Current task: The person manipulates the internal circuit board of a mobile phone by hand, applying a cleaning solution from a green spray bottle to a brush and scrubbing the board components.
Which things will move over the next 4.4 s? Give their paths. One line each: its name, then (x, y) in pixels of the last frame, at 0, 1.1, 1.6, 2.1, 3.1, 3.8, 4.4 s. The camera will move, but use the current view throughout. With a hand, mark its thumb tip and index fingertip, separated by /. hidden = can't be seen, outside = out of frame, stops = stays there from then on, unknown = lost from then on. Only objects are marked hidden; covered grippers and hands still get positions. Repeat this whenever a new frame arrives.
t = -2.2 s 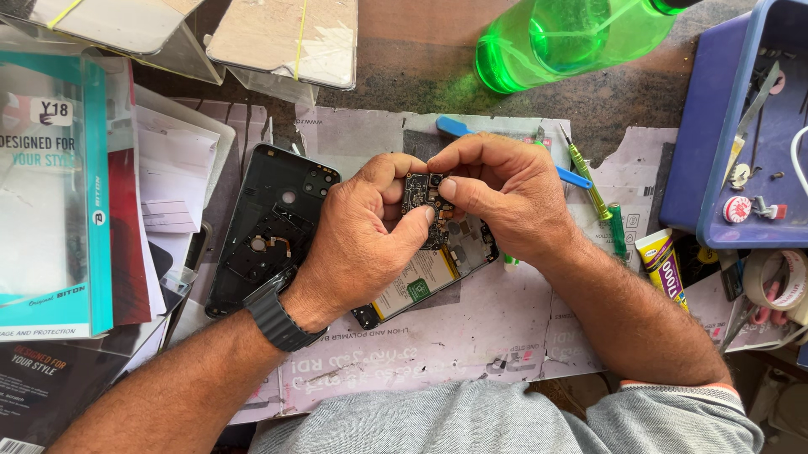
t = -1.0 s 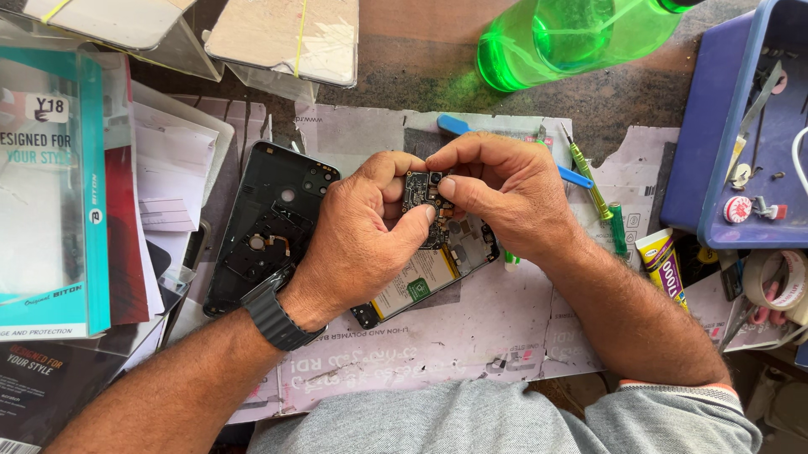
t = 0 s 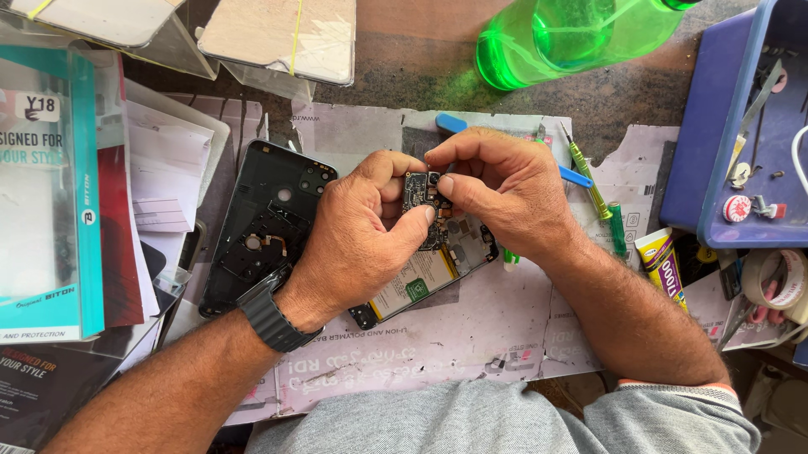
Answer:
right hand: (443, 184)/(432, 160) (442, 182)/(431, 159) (442, 183)/(431, 158) (441, 185)/(428, 160) (438, 189)/(425, 167) (446, 185)/(429, 163) (460, 189)/(448, 166)

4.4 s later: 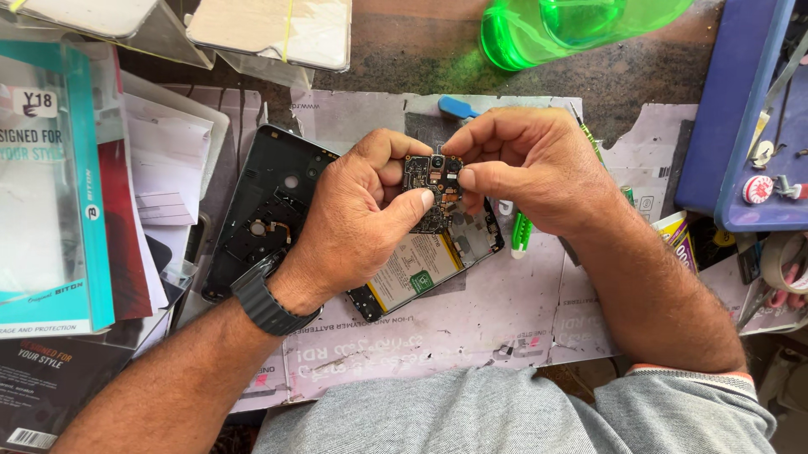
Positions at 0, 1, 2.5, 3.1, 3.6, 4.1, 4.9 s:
phone circuit board: (432, 192) (429, 195) (431, 192) (447, 240) (435, 204) (433, 192) (429, 179)
green craft knife: (521, 230) (521, 230) (521, 230) (521, 230) (633, 276) (585, 312) (513, 206)
left hand: (426, 195)/(430, 161) (431, 200)/(432, 164) (425, 195)/(431, 160) (445, 240)/(458, 215) (436, 212)/(442, 184) (429, 192)/(442, 164) (424, 176)/(433, 142)
right hand: (464, 176)/(452, 153) (445, 184)/(449, 163) (637, 132)/(676, 116) (548, 234)/(587, 187) (615, 251)/(616, 232) (551, 258)/(547, 223) (521, 238)/(518, 207)

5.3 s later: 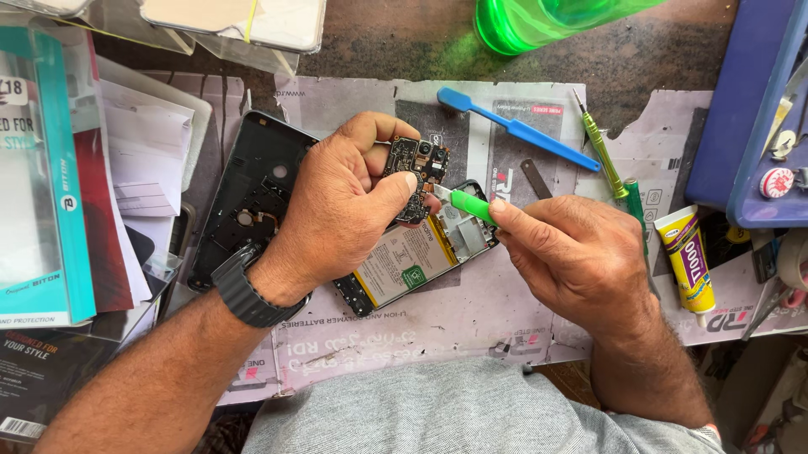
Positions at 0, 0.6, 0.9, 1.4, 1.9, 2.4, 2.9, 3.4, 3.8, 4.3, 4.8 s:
green craft knife: (473, 206) (475, 204) (475, 203) (475, 203) (476, 208) (485, 212) (472, 206) (474, 208) (470, 213) (557, 185) (493, 173)
left hand: (409, 176)/(418, 143) (407, 175)/(415, 145) (404, 176)/(414, 145) (404, 175)/(414, 146) (402, 176)/(412, 148) (403, 169)/(410, 138) (411, 164)/(409, 138) (410, 166)/(408, 142) (407, 167)/(407, 141) (410, 164)/(411, 140) (423, 163)/(421, 139)
right hand: (501, 231)/(495, 203) (499, 225)/(492, 204) (498, 225)/(492, 204) (504, 224)/(490, 206) (496, 229)/(496, 206) (503, 242)/(499, 202) (501, 246)/(480, 220) (505, 244)/(484, 217) (505, 242)/(482, 218) (553, 201)/(575, 174) (500, 218)/(506, 204)

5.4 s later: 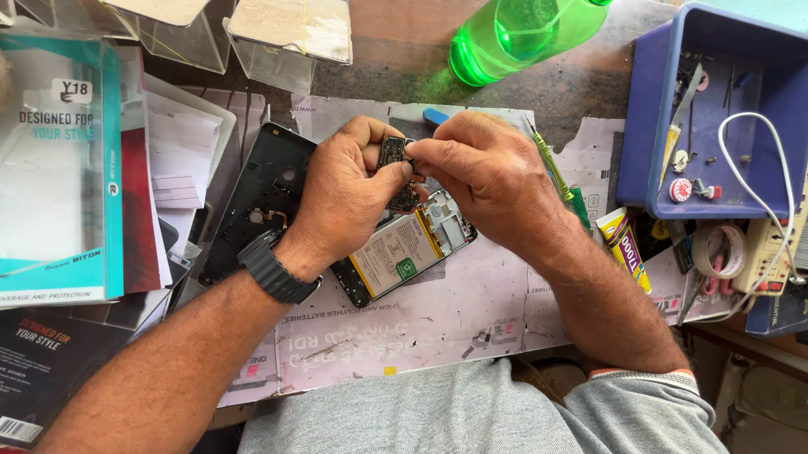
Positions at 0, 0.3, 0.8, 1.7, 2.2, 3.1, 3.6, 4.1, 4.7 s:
green craft knife: (479, 178) (484, 185) (492, 196) stops
blue toothbrush: (437, 117) (437, 117) (437, 117) (456, 119) (466, 120) (683, 9) (672, 27) (632, 104) (628, 131)
left hand: (408, 164)/(405, 146) (407, 165)/(405, 145) (403, 167)/(403, 146) (407, 180)/(413, 160) (405, 179)/(412, 157) (407, 172)/(411, 148) (423, 175)/(426, 151) (502, 170)/(532, 98) outside
right hand: (423, 169)/(414, 149) (421, 172)/(415, 159) (444, 148)/(446, 143) (438, 112)/(434, 102) (468, 131)/(478, 124) (635, 38)/outside (628, 52)/outside (650, 57)/outside (668, 76)/outside

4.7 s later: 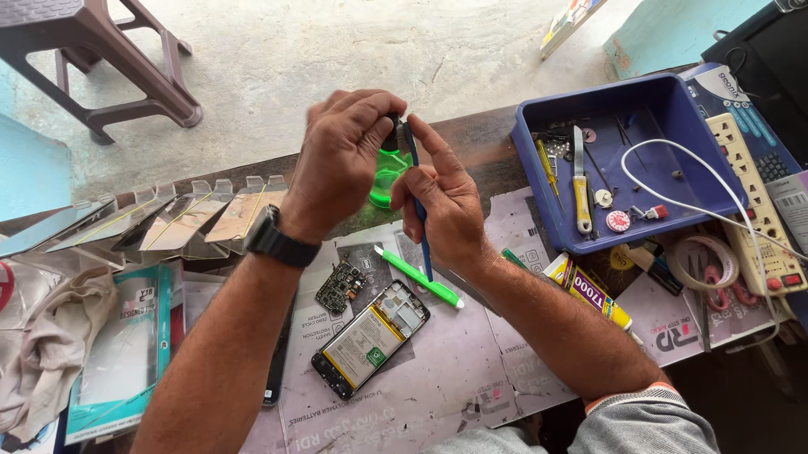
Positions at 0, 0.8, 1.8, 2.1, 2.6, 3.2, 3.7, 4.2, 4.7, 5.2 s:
blue toothbrush: (418, 202) (411, 192) (405, 190) (406, 196) (407, 196) (370, 215) (370, 242) (381, 247) (386, 247) (380, 251)
clear acrylic stand with rubber-banded card: (246, 212) (246, 212) (246, 212) (246, 212) (246, 212) (246, 212) (246, 212) (246, 212) (246, 212) (278, 241)
left hand: (390, 119)/(401, 109) (384, 106)/(401, 121) (382, 106)/(411, 124) (381, 109)/(413, 124) (358, 99)/(405, 124) (314, 249)/(311, 232) (326, 297)/(322, 289) (241, 275)/(251, 247) (248, 248)/(260, 248) (263, 260)/(261, 250)
right hand: (414, 169)/(414, 119) (408, 162)/(411, 111) (405, 165)/(410, 113) (409, 162)/(409, 113) (411, 163)/(414, 113) (381, 225)/(366, 193) (381, 259)/(366, 229) (387, 263)/(373, 230) (392, 263)/(380, 230) (390, 268)/(374, 236)

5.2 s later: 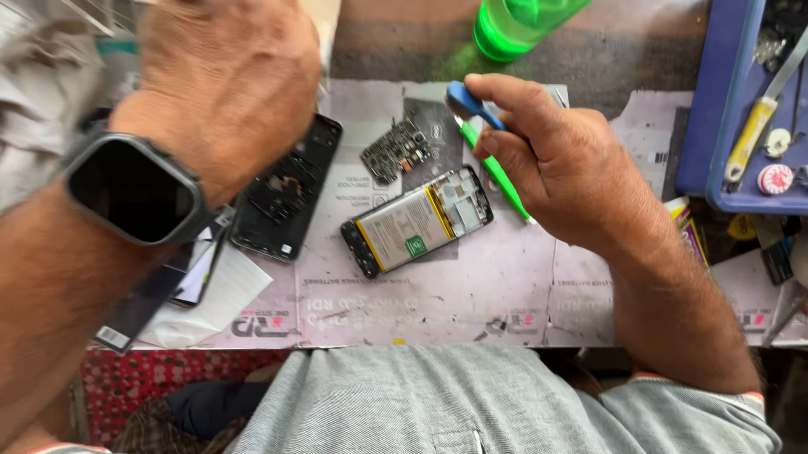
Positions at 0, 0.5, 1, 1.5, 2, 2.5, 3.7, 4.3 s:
phone circuit board: (395, 151) (395, 151) (405, 148) (404, 136) (387, 139) (399, 130) (374, 115) (369, 110)
blue toothbrush: (484, 112) (482, 117) (477, 115) (460, 114) (467, 114) (460, 134) (429, 112) (421, 121)
clear acrylic stand with rubber-banded card: (323, 32) (279, 34) stops
left hand: (293, 57)/(291, 38) (384, 149)/(379, 127) (402, 168)/(381, 137) (405, 151)/(389, 138) (388, 146)/(372, 147) (393, 126)/(404, 115) (390, 117)/(408, 106) (388, 115)/(406, 103)
right hand: (484, 142)/(481, 83) (483, 140)/(478, 84) (480, 141)/(473, 81) (468, 140)/(448, 86) (479, 146)/(457, 86) (471, 167)/(450, 110) (460, 125)/(430, 100) (462, 134)/(421, 108)

